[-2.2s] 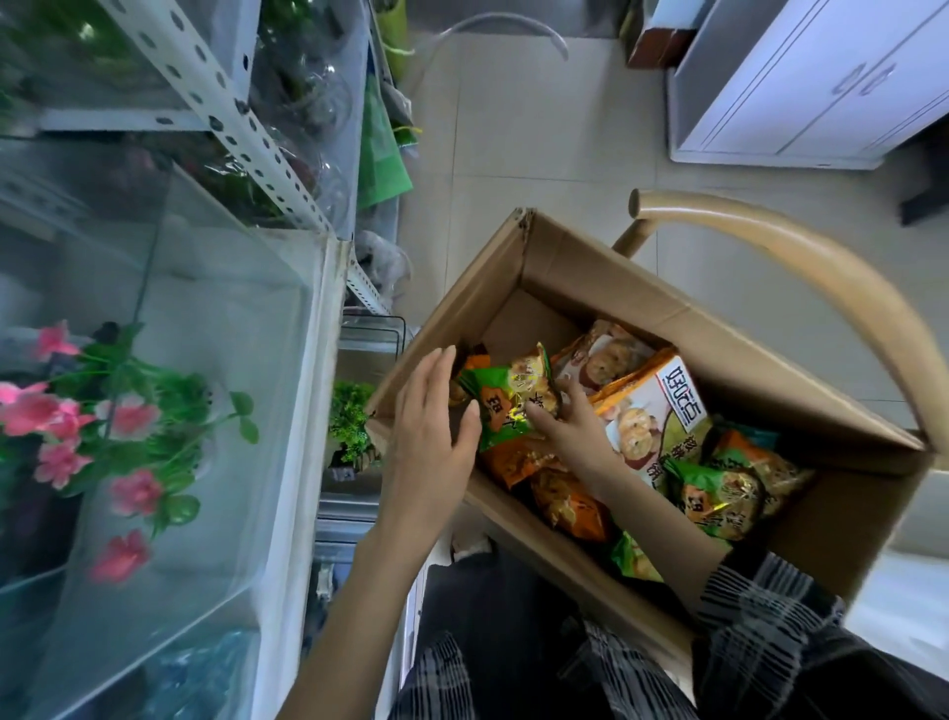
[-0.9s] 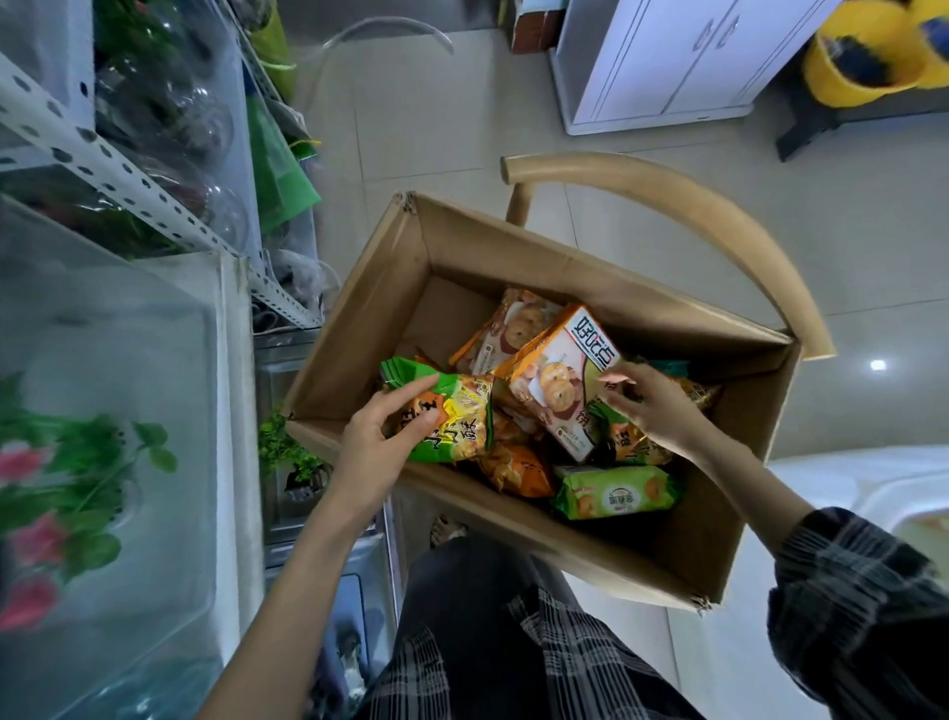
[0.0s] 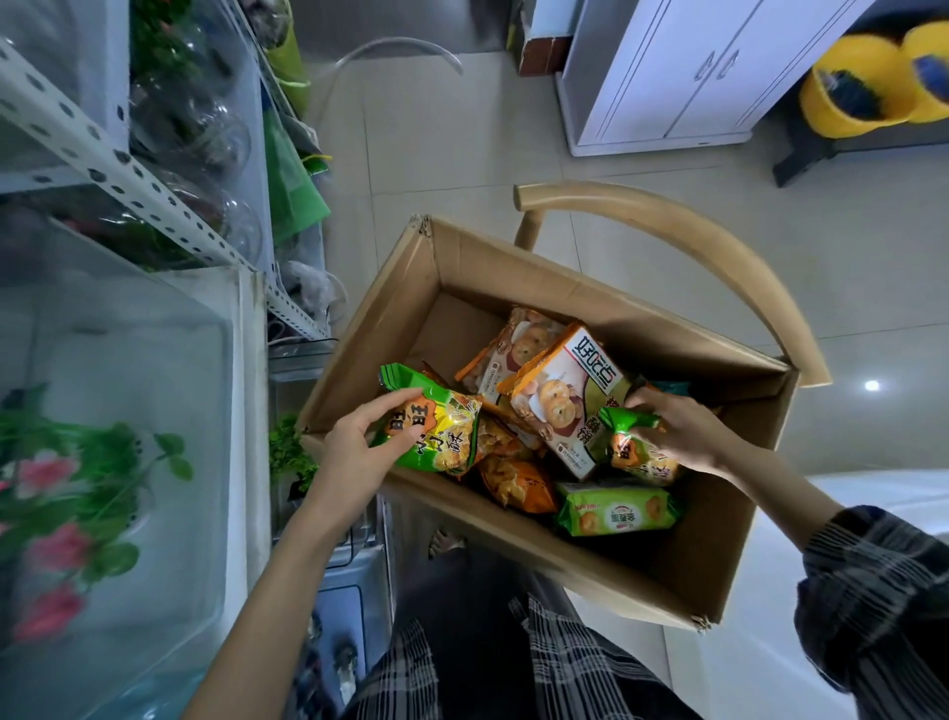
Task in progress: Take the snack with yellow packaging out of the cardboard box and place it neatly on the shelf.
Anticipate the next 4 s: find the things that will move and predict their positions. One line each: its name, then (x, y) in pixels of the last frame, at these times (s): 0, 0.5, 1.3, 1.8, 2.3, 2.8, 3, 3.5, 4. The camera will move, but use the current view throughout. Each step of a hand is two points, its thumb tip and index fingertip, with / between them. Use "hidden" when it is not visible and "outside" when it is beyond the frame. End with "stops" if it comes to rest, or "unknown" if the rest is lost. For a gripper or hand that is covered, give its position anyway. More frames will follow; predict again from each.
green and yellow snack bag: (433, 425) (382, 427) hidden hidden hidden hidden hidden hidden hidden
green and yellow snack bag: (639, 444) (560, 396) outside hidden hidden hidden hidden hidden hidden
left hand: (423, 426)/(426, 385) (368, 430)/(371, 386) unknown
right hand: (628, 430)/(622, 408) (585, 374)/(564, 327) (279, 269)/(64, 194) unknown

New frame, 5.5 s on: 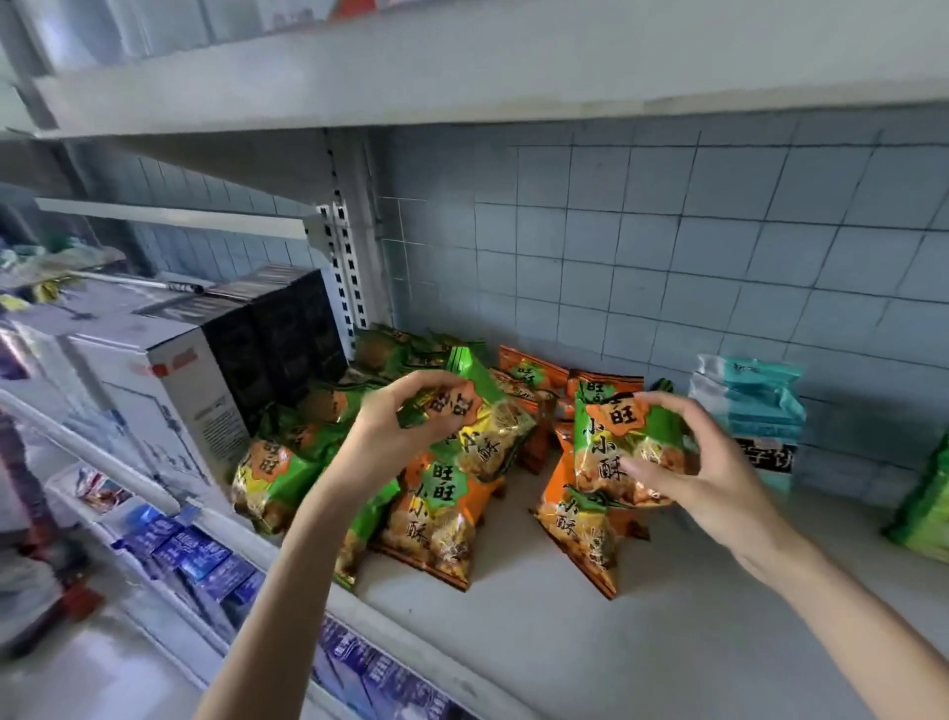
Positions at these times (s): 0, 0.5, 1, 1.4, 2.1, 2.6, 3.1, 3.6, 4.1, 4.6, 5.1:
green and yellow snack bag: (477, 416) (413, 381) (364, 329) (380, 306) (379, 302) (383, 306) (375, 308) (367, 317) (355, 309) (355, 309) hidden
green and yellow snack bag: (626, 445) (576, 406) (511, 389) (469, 344) (461, 334) stops
left hand: (466, 419)/(468, 380) (405, 388)/(405, 353) (379, 329)/(383, 286) (379, 303)/(408, 266) (367, 281)/(402, 256) (383, 304)/(399, 262) (378, 330)/(381, 277) (367, 340)/(383, 293) (396, 340)/(401, 304) (510, 363)/(514, 315) (743, 455)/(750, 390)
right hand: (618, 463)/(632, 398) (563, 417)/(572, 357) (481, 391)/(490, 342) (433, 344)/(450, 303) (432, 341)/(441, 297) (444, 345)/(449, 299) (436, 347)/(451, 303) (466, 359)/(498, 323) (479, 371)/(516, 333) (621, 433)/(691, 398) outside

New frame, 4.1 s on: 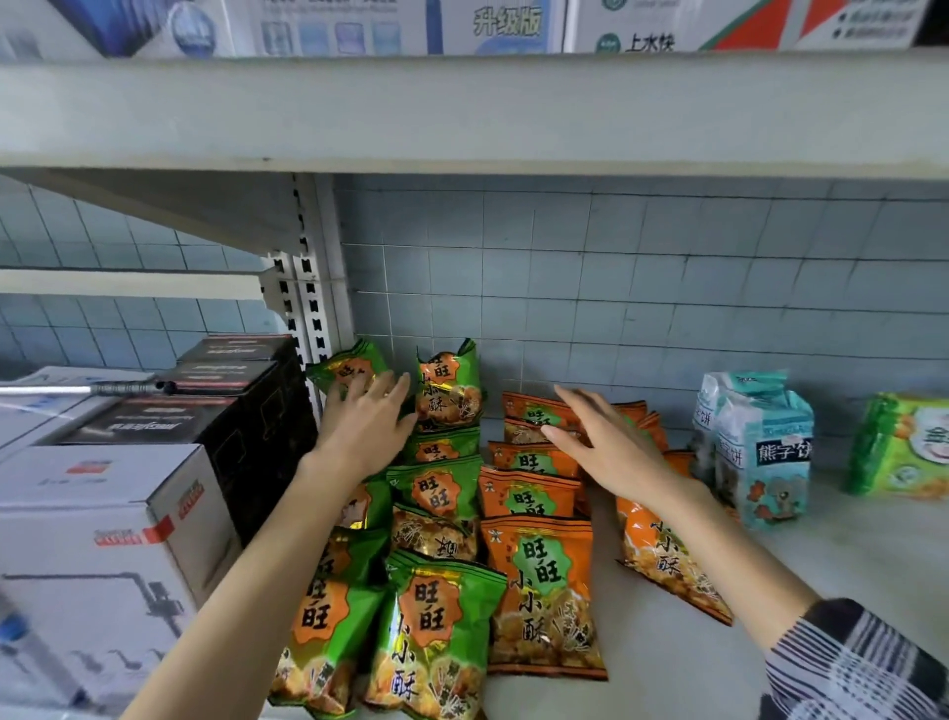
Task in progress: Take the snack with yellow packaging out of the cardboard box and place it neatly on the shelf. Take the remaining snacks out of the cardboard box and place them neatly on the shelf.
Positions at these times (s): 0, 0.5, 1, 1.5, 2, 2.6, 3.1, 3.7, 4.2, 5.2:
left hand: (416, 406)/(406, 364) (601, 411)/(570, 360) (845, 456)/(808, 398) outside outside outside outside outside unknown
right hand: (541, 425)/(553, 378) (734, 460)/(755, 414) outside outside outside outside outside unknown

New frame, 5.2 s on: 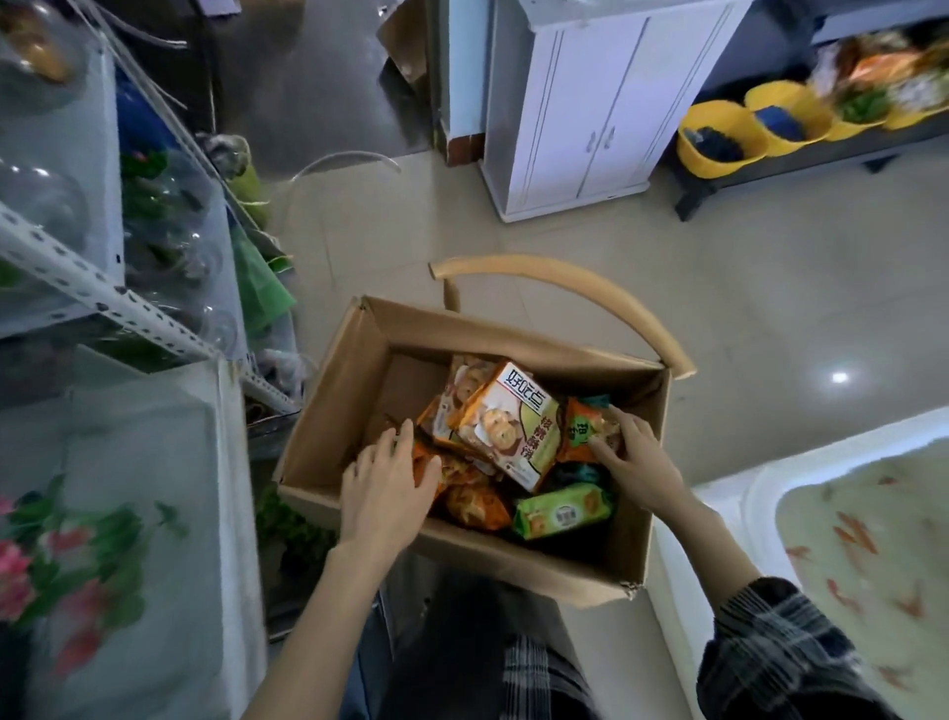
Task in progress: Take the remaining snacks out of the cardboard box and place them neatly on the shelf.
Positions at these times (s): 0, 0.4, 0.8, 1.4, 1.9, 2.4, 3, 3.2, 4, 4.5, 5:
orange snack bag: (587, 430) (583, 429) (585, 433) (583, 455) (504, 419) (445, 438) (348, 469) (301, 476) (286, 460) (275, 455) (265, 456)
orange snack bag: (392, 451) (392, 451) (392, 451) (392, 451) (392, 451) (392, 451) (392, 451) (392, 451) (381, 453) (369, 447) (371, 452)
left hand: (435, 449)/(404, 411) (465, 449)/(442, 417) (456, 461)/(436, 427) (459, 460)/(444, 427) (496, 445)/(486, 403) (455, 451)/(443, 419) (351, 475)/(338, 446) (311, 479)/(291, 450) (291, 464)/(269, 437) (282, 456)/(258, 432) (272, 459)/(250, 436)
right hand: (586, 438)/(607, 405) (568, 430)/(574, 395) (580, 448)/(578, 398) (580, 459)/(567, 421) (500, 428)/(514, 385) (455, 453)/(459, 410) (398, 463)/(389, 430) (412, 439)/(407, 416) (381, 469)/(380, 426) (382, 443)/(372, 430) (375, 447)/(380, 431)

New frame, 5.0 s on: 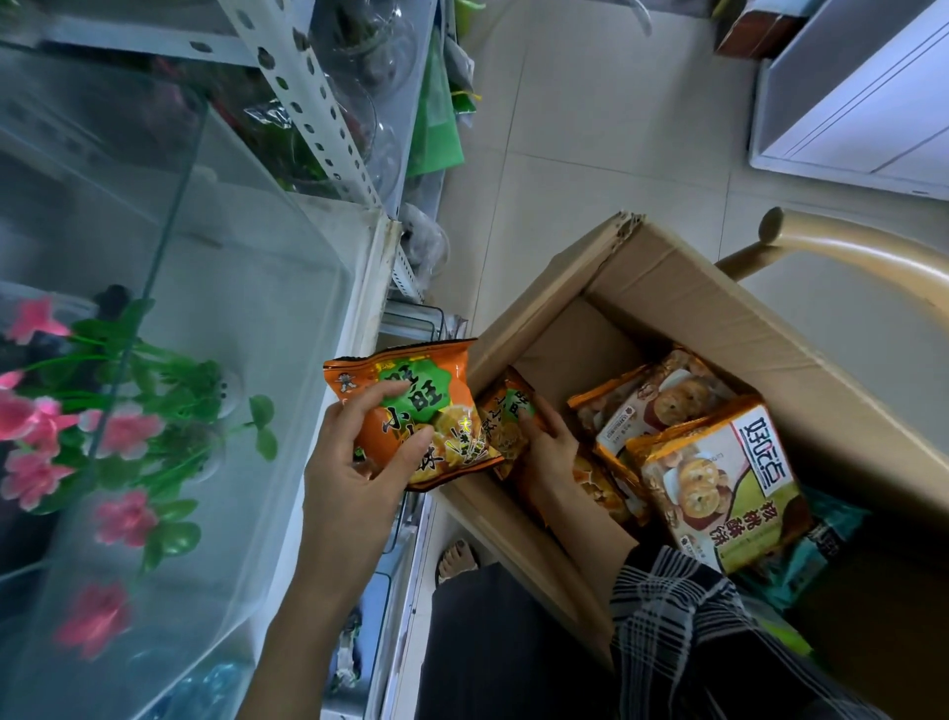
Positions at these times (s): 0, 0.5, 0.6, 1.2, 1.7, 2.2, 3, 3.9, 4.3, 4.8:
orange snack bag: (414, 413) (408, 413) (415, 420) (393, 656) hidden hidden hidden hidden hidden hidden
orange snack bag: (509, 419) (549, 406) (568, 401) (729, 480) hidden hidden hidden hidden hidden hidden
left hand: (430, 435)/(414, 388) (424, 435)/(404, 384) (431, 442)/(411, 390) (428, 684)/(373, 622) unknown
right hand: (515, 415)/(527, 395) (545, 412)/(555, 379) (564, 409)/(568, 376) (669, 539)/(729, 450) unknown

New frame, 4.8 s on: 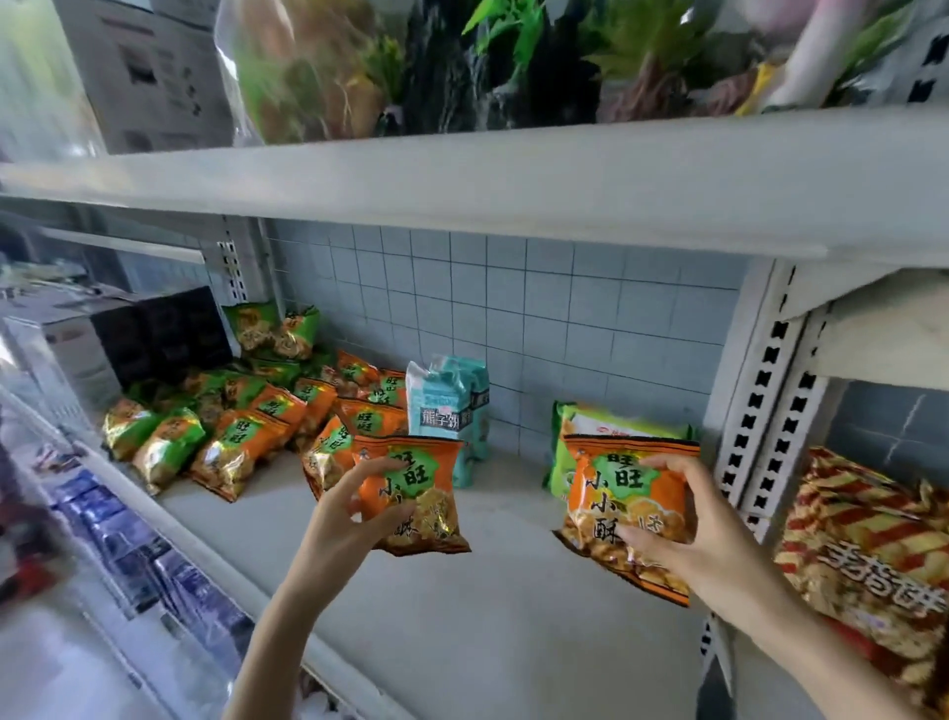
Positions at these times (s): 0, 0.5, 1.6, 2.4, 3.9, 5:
orange snack bag: (408, 494) (328, 420) (306, 351) (303, 350) (277, 495) (280, 508)
orange snack bag: (629, 508) (474, 457) (337, 393) (277, 429) stops
left hand: (414, 507)/(408, 468) (321, 426)/(318, 395) (297, 356)/(295, 332) (286, 354)/(288, 328) (218, 465)/(237, 429) (222, 474)/(253, 432)
right hand: (614, 531)/(635, 470) (469, 481)/(483, 424) (335, 410)/(356, 372) (277, 447)/(300, 411) (227, 500)/(257, 456) (224, 491)/(258, 446)

